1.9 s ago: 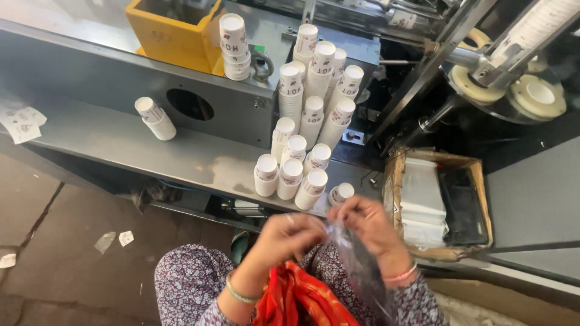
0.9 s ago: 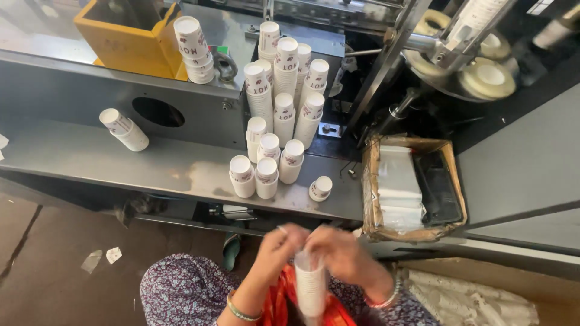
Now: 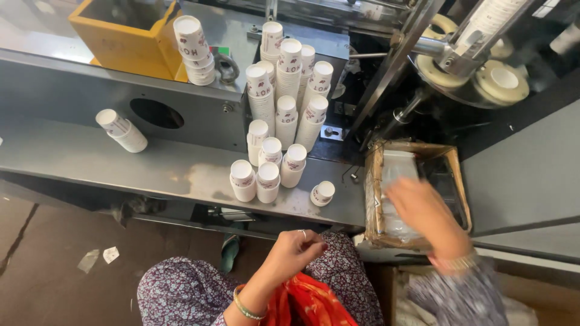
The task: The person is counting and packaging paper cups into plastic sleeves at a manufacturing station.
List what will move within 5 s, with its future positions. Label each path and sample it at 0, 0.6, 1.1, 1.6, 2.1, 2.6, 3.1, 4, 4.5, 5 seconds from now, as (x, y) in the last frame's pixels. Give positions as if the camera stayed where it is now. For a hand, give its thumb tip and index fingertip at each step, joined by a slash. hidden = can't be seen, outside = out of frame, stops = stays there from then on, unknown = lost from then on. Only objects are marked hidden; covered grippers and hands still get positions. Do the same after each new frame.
stack of white paper cups: (294, 166) (294, 166) (289, 166) (283, 194) stops
clear plastic sleeve: hidden hidden hidden hidden hidden (385, 191) (331, 261) (326, 270) (331, 263) (356, 271)
left hand: (323, 247)/(320, 245) (297, 242)/(297, 242) (301, 241)/(301, 241) (290, 239)/(290, 240) (294, 254)/(292, 254) (301, 259)/(301, 259) (314, 244)/(316, 245) (312, 244)/(309, 252) (306, 245)/(312, 246) (315, 260)/(307, 261)
right hand: (388, 195)/(389, 194) (376, 127)/(370, 125) (305, 164)/(304, 152) (298, 197)/(300, 182) (355, 171)/(350, 167) (382, 183)/(384, 180) (350, 250)/(345, 247) (365, 284)/(351, 285) (331, 243)/(329, 252) (310, 233)/(314, 237)

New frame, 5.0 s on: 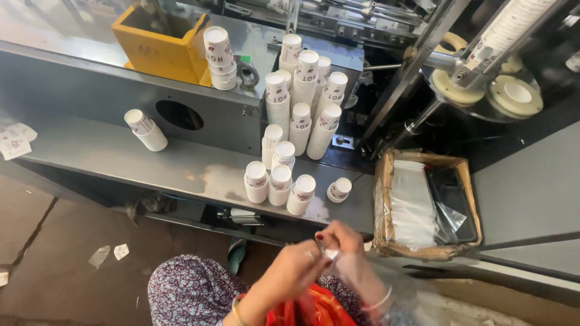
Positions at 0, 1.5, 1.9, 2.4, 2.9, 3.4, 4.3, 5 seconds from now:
stack of white paper cups: (301, 195) (325, 305) hidden hidden hidden hidden hidden hidden
clear plastic sleeve: (367, 276) (325, 302) hidden hidden hidden hidden hidden hidden
stack of white paper cups: (324, 130) (324, 130) (324, 130) (324, 130) (320, 131) (321, 181) (308, 196) (302, 198)
left hand: (326, 263)/(318, 263) (344, 287)/(339, 273) (249, 210)/(256, 208) (258, 200)/(250, 186) (249, 209)/(243, 201) (302, 231)/(295, 222) (303, 212)/(302, 220) (300, 212)/(301, 227)
right hand: (321, 237)/(325, 242) (346, 304)/(349, 286) (434, 283)/(432, 270) (281, 190)/(289, 179) (337, 126)/(337, 122) (331, 177)/(335, 152) (315, 204)/(317, 181) (331, 192)/(339, 167)

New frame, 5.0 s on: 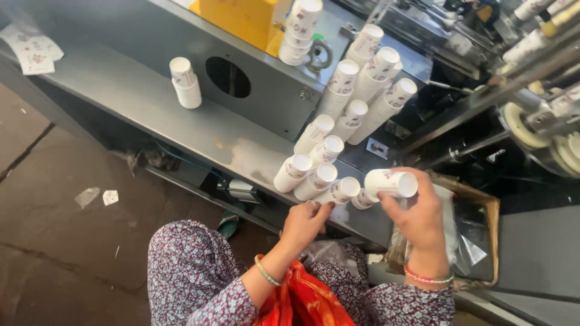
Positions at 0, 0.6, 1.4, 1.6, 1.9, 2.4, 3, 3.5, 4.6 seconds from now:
clear plastic sleeve: (328, 255) hidden hidden hidden (368, 261) (338, 258) stops
stack of white paper cups: (338, 192) (363, 160) stops
long stack of white paper cups: hidden hidden hidden hidden (524, 238) (384, 217) (382, 206) (375, 184) (385, 202)
left hand: (330, 205)/(324, 219) (339, 193)/(336, 197) (348, 202)/(352, 197) (348, 200)/(351, 195) (361, 189)/(365, 181) (325, 214)/(314, 190) (340, 216)/(329, 202) (328, 208)/(335, 196) (333, 221)/(342, 210)
right hand: (377, 195)/(394, 173) outside unknown

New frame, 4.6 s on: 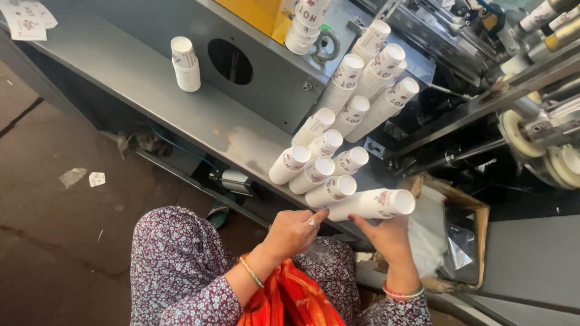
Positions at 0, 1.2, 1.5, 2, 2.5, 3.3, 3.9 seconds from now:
clear plastic sleeve: (322, 254) (322, 254) (344, 286) (356, 285) (368, 286) (385, 253) (330, 268)
long stack of white paper cups: (370, 205) (355, 206) (355, 206) (355, 206) (355, 206) (355, 206) (329, 265)
left hand: (318, 222)/(327, 211) (336, 234)/(343, 225) (340, 231)/(348, 228) (343, 241)/(343, 238) (346, 247)/(359, 233) (340, 225)/(343, 223) (328, 218)/(330, 215)
right hand: (352, 215)/(365, 200) (360, 177)/(375, 167) (366, 249)/(364, 234) (352, 273)/(358, 276) (366, 266)/(362, 260) (381, 213)/(381, 217) (346, 221)/(346, 220)

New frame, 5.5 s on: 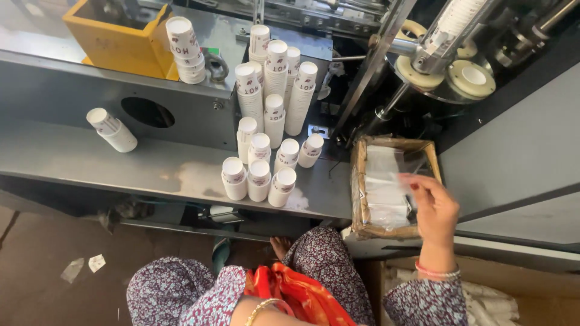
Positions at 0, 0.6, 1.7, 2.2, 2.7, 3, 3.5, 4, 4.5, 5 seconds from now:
stack of white paper cups: (281, 187) (281, 187) (281, 187) (281, 187) (281, 187) (281, 187) (281, 187) (281, 187) (285, 202) (318, 279)
clear plastic sleeve: (399, 177) (345, 258) hidden hidden (330, 258) (323, 266) (344, 278) (333, 228) (294, 198) (319, 273)
left hand: outside (335, 222)/(333, 226) unknown
right hand: (417, 183)/(414, 176) (390, 220)/(383, 221) (439, 173)/(439, 166) (427, 168)/(427, 162) (339, 242)/(337, 228) (334, 255)/(334, 253) (339, 253)/(343, 250) (314, 200)/(317, 198) (296, 189)/(294, 182) (327, 232)/(327, 226)

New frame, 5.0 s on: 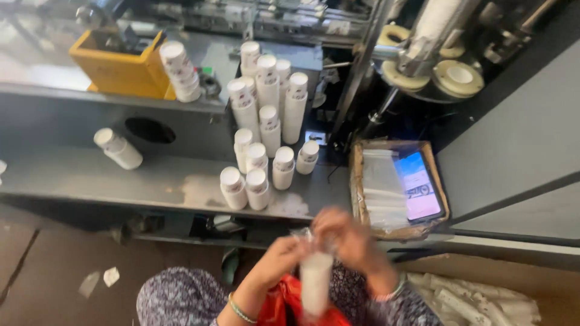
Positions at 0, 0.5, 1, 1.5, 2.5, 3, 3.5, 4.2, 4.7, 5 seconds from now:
stack of white paper cups: (283, 168) (283, 168) (283, 168) (283, 168) (283, 168) (283, 168) (283, 168) (283, 183) (276, 197) (276, 197)
stack of white paper cups: (315, 283) (376, 277) hidden hidden hidden hidden hidden hidden hidden hidden
clear plastic sleeve: (315, 276) (376, 277) hidden hidden hidden hidden hidden hidden hidden hidden
clear plastic sleeve: hidden hidden hidden (376, 198) (324, 265) (302, 266) (315, 264) (284, 283) (309, 273) (312, 272)
left hand: (309, 249)/(317, 246) (322, 256)/(323, 251) (307, 243)/(309, 244) (308, 231)/(311, 232) (311, 239)/(312, 242) (272, 226)/(268, 230) (292, 228)/(302, 238) (295, 254)/(287, 258) (291, 249)/(299, 224) (293, 242)/(297, 242)
right hand: (320, 235)/(319, 229) (390, 278)/(395, 266) (385, 185)/(386, 178) (384, 195)/(384, 192) (333, 251)/(339, 249) (321, 253)/(328, 254) (330, 258)/(344, 257) (289, 178)/(292, 171) (304, 256)/(301, 239) (318, 240)/(316, 244)

